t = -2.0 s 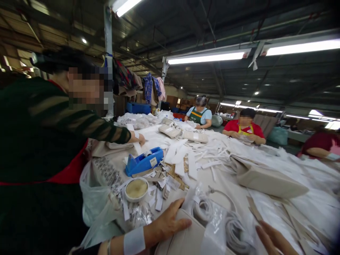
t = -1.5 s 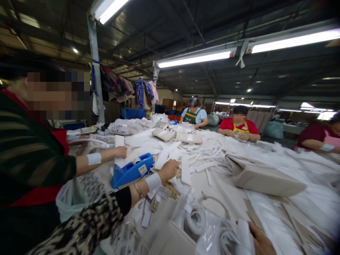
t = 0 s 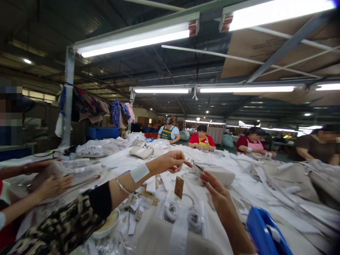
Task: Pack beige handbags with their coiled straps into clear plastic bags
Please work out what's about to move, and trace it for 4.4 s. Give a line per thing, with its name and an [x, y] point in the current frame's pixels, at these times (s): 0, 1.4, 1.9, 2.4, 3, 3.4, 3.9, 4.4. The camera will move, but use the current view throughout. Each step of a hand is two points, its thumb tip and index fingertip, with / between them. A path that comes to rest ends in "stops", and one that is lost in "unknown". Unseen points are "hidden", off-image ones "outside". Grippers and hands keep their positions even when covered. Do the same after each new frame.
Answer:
left hand: [188, 163]/[183, 162] [187, 206]/[192, 203] [188, 204]/[190, 201] [189, 195]/[188, 191] [187, 187]/[183, 184] [187, 190]/[186, 182] [186, 192]/[190, 183] [192, 190]/[192, 193]
right hand: [207, 183]/[205, 174] [196, 194]/[198, 198] [191, 198]/[194, 203] unknown

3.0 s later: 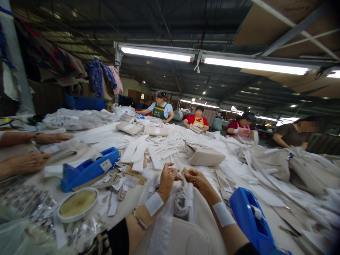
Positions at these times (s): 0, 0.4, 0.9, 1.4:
left hand: [178, 169]/[174, 165] [178, 172]/[177, 163] [176, 175]/[181, 166] [183, 173]/[183, 176]
right hand: [185, 175]/[187, 177] [179, 176]/[184, 178] [178, 173]/[182, 178] [183, 181]/[182, 176]

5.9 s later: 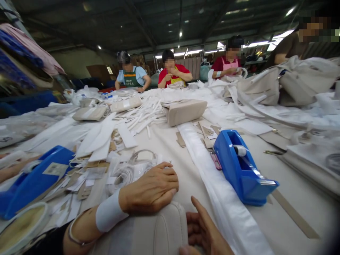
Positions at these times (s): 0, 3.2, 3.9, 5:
beige handbag with coiled straps: [146, 225] [139, 225] [147, 228] [142, 240]
white foam strip: hidden [190, 195] [179, 190] outside
left hand: [176, 192]/[176, 199] [174, 205]/[164, 203] [172, 199]/[165, 204] [173, 205]/[169, 206]
right hand: [184, 243]/[190, 200] [187, 173]/[193, 181] [173, 207]/[172, 177] outside

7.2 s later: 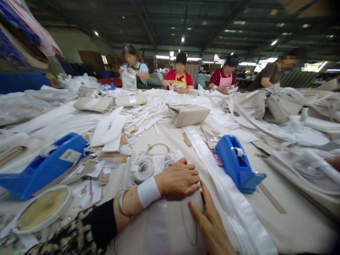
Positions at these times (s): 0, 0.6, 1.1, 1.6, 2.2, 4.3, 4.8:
beige handbag with coiled straps: [159, 216] [143, 223] [143, 223] [135, 213] [140, 198] [145, 184] [141, 196]
white foam strip: hidden hidden hidden hidden hidden [108, 140] [81, 216]
left hand: [203, 190]/[194, 187] [209, 192]/[215, 181] [162, 133]/[171, 126] [102, 222]/[112, 202] [119, 227]/[127, 194] [117, 122]/[112, 117] [87, 201]/[105, 167]
right hand: [192, 202]/[202, 183] [123, 154]/[110, 133] [130, 178]/[121, 176] [113, 201]/[120, 205] [121, 197]/[123, 199] [118, 191]/[125, 195] [132, 185]/[129, 192]

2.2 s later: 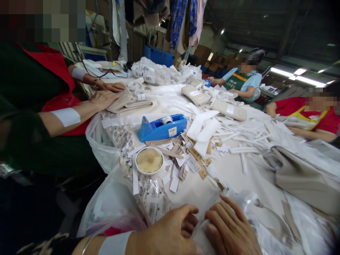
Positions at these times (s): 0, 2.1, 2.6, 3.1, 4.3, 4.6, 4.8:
beige handbag with coiled straps: [223, 244] [239, 239] [228, 247] [225, 246] outside stops
white foam strip: hidden [202, 136] [179, 204] [185, 232] [201, 219] [209, 212] [212, 200]
left hand: outside/[205, 216] [225, 128]/[222, 119] [195, 201]/[212, 176] [214, 240]/[218, 204] [192, 242]/[197, 228] [201, 235]/[206, 219] [200, 233]/[204, 219]
right hand: [209, 221]/[207, 224] [208, 210]/[206, 218] [231, 229]/[222, 229] [229, 230]/[220, 229] [217, 231]/[213, 232] [220, 230]/[214, 220] [211, 230]/[204, 218]

